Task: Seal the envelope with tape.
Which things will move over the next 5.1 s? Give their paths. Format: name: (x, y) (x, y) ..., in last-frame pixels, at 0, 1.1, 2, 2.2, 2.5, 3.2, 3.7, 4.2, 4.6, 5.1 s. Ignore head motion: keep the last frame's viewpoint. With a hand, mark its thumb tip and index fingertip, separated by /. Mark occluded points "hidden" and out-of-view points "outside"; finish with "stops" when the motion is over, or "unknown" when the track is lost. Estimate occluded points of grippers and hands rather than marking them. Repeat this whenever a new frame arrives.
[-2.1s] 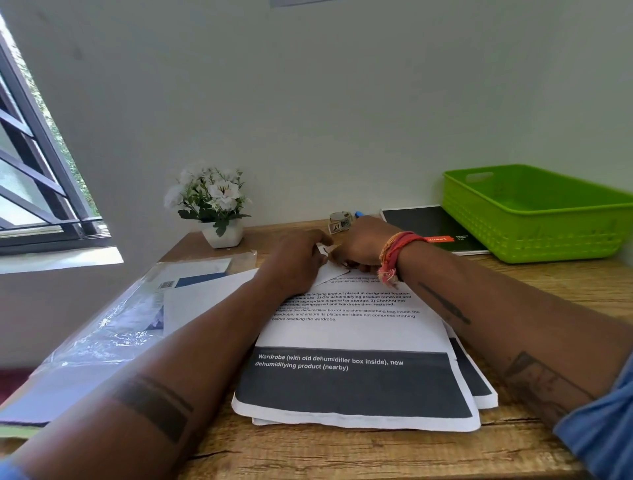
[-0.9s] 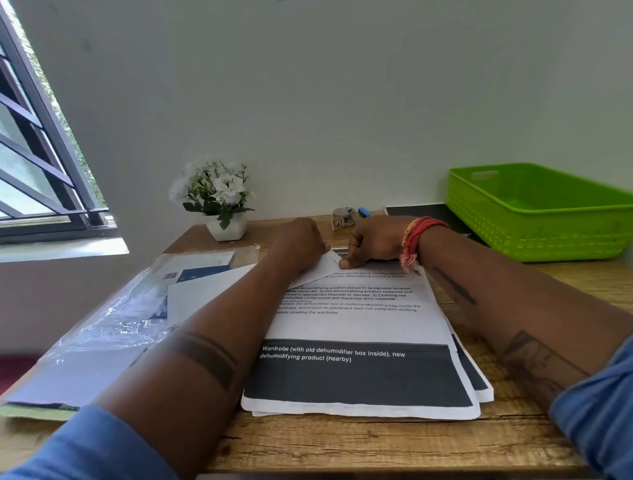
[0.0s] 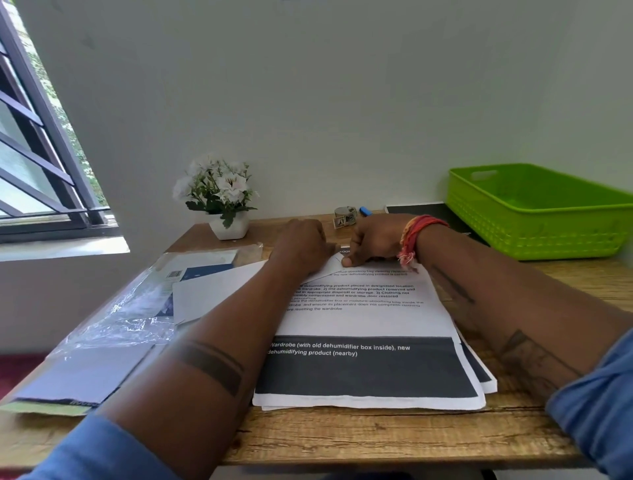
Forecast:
white envelope: (257, 283) (287, 212) (338, 260) (338, 261) (333, 264) (324, 269) (324, 270) (332, 267) stops
curled tape strip with stamps: (345, 217) (345, 217) (345, 217) (345, 217) (345, 217) (345, 217) (345, 217) (345, 217) (350, 210) (339, 202)
left hand: (336, 242)/(321, 242) (352, 167)/(354, 178) (260, 252)/(260, 257) (271, 259)/(271, 249) (299, 271)/(297, 260) (293, 278)/(292, 251) (332, 267)/(325, 248) (340, 235)/(343, 241) (345, 228)/(352, 235) (344, 205)/(338, 184)
right hand: (340, 261)/(361, 257) (362, 176)/(368, 183) (340, 273)/(302, 254) (332, 277)/(305, 253) (319, 277)/(304, 250) (346, 259)/(362, 237) (343, 260)/(356, 238) (374, 226)/(360, 216) (369, 221)/(360, 215) (343, 204)/(344, 217)

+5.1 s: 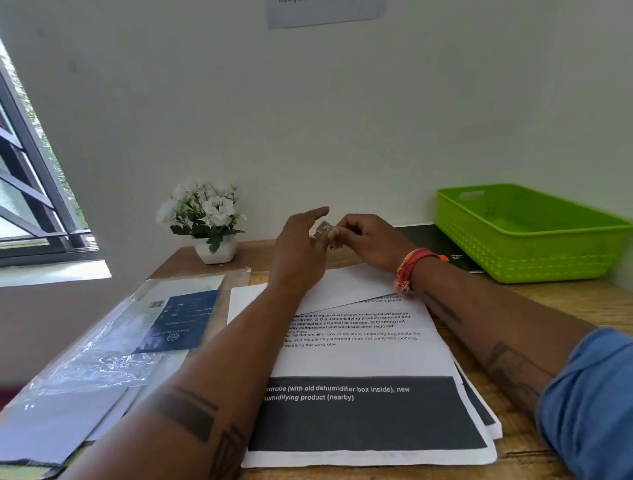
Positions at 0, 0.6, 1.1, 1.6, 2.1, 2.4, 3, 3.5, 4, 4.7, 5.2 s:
curled tape strip with stamps: (326, 235) (344, 244) (335, 242) (339, 237) (334, 236) (329, 237) (329, 232) (326, 237) (319, 242) (323, 245) (315, 241)
left hand: (333, 229)/(327, 208) (341, 247)/(340, 245) (332, 242)/(335, 243) (336, 244)/(338, 242) (336, 228)/(339, 241) (328, 229)/(332, 240) (329, 231)/(332, 238) (318, 228)/(327, 234) (314, 232)/(319, 233) (318, 232)/(323, 233) (314, 230)/(318, 237)
right hand: (333, 228)/(334, 241) (346, 228)/(342, 223) (339, 236)/(337, 229) (344, 217)/(346, 221) (343, 223)/(343, 226) (338, 223)/(337, 226) (347, 217)/(346, 221) (339, 227)/(337, 228) (332, 234)/(327, 233) (330, 237)/(323, 227) (332, 234)/(332, 232)

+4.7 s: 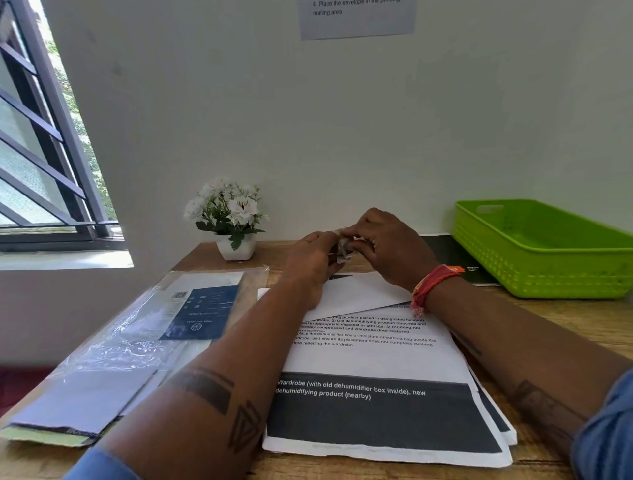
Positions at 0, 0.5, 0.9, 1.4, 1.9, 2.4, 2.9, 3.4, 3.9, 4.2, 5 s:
curled tape strip with stamps: (343, 248) (336, 244) (345, 252) (344, 257) (348, 236) (350, 252) (345, 251) (351, 249) stops
small postage stamp: hidden hidden hidden hidden (363, 233) (380, 232) (377, 238) (377, 238) (375, 246) (377, 246) (381, 248)
left hand: (338, 235)/(343, 237) (334, 233)/(338, 241) (344, 231)/(350, 241) (339, 231)/(346, 241) (345, 231)/(341, 241) (344, 247)/(343, 247) (336, 244)/(340, 246) (355, 247)/(342, 249) (353, 251)/(348, 249) (347, 246)/(347, 243) (344, 250)/(344, 249)
right hand: (349, 241)/(343, 231) (353, 238)/(353, 236) (359, 235)/(361, 235) (355, 239)/(358, 238) (366, 229)/(368, 231) (387, 223)/(388, 227) (382, 233)/(382, 234) (384, 232)/(384, 233) (379, 239)/(379, 240) (381, 240)/(382, 241) (386, 239)/(387, 241)

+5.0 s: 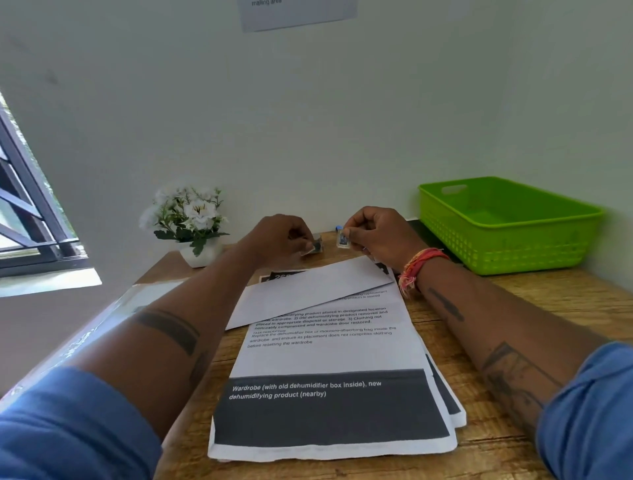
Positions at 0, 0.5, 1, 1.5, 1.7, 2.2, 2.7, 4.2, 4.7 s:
small postage stamp: (343, 240) (343, 237) (342, 241) (352, 247) (360, 249) (362, 270) stops
left hand: (309, 245)/(309, 244) (316, 248)/(309, 243) (321, 251)/(315, 240) (329, 248)/(332, 248) (346, 266)/(346, 263) (342, 276)/(348, 273) (341, 276)/(349, 272) (329, 275)/(357, 268) (327, 270)/(338, 259)
right hand: (347, 230)/(349, 231) (348, 229)/(349, 231) (346, 233)/(347, 233) (355, 240)/(354, 240) (360, 241)/(361, 242) (356, 261)/(359, 261) (355, 265)/(358, 266) (358, 268)/(367, 262) (370, 255)/(373, 255)

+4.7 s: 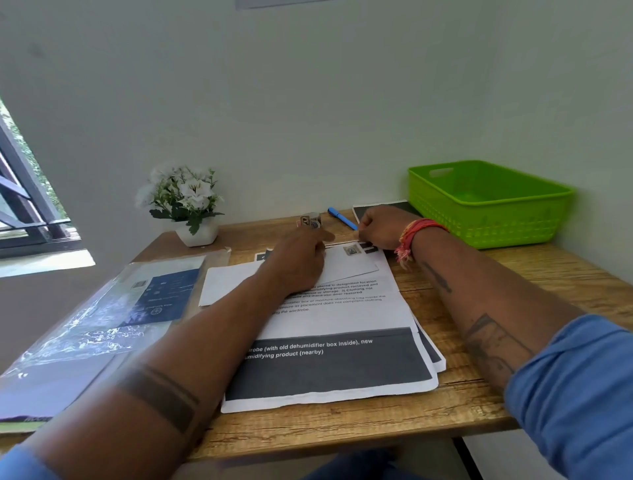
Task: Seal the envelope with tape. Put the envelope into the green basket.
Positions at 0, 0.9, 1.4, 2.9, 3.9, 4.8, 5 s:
white envelope: (290, 275) (283, 261) (269, 256) (324, 201) (404, 142) (508, 196) (508, 196)
small postage stamp: (351, 250) (342, 226) (334, 218) (391, 186) (485, 152) hidden hidden
left hand: (320, 247)/(330, 237) (310, 224)/(309, 223) (320, 207)/(314, 212) (257, 214)/(255, 215) (379, 162)/(381, 168) (434, 199)/(430, 198) (378, 214)/(380, 214)
right hand: (360, 233)/(364, 233) (344, 233)/(346, 222) (337, 225)/(331, 216) (383, 193)/(385, 193) (460, 158)/(468, 153) (536, 165)/(558, 167) (404, 189)/(414, 193)

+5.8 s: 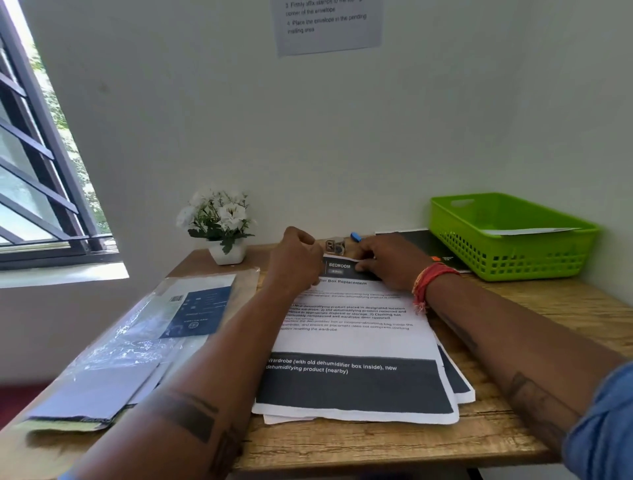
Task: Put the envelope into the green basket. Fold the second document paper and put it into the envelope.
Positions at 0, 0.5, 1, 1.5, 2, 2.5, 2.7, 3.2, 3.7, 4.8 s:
printed wardrobe document sheet: (358, 327) (320, 294) (315, 310) (310, 313) (309, 316) (311, 315) (312, 316) (315, 314) (317, 314) (322, 313)
left hand: (316, 243)/(311, 242) (305, 239)/(303, 235) (319, 264)/(333, 260) (311, 250)/(314, 242) (350, 280)/(349, 281) (352, 280)/(349, 276) (353, 277)/(340, 270) (356, 275)/(344, 271) (344, 274)/(322, 262) (331, 279)/(344, 266)
right hand: (356, 266)/(357, 263) (380, 238)/(382, 242) (360, 261)/(359, 268) (354, 283)/(352, 279) (355, 292)/(363, 279) (376, 328)/(363, 300) (386, 339)/(363, 301) (367, 282)/(358, 288) (356, 286)/(364, 290) (354, 259)/(362, 266)

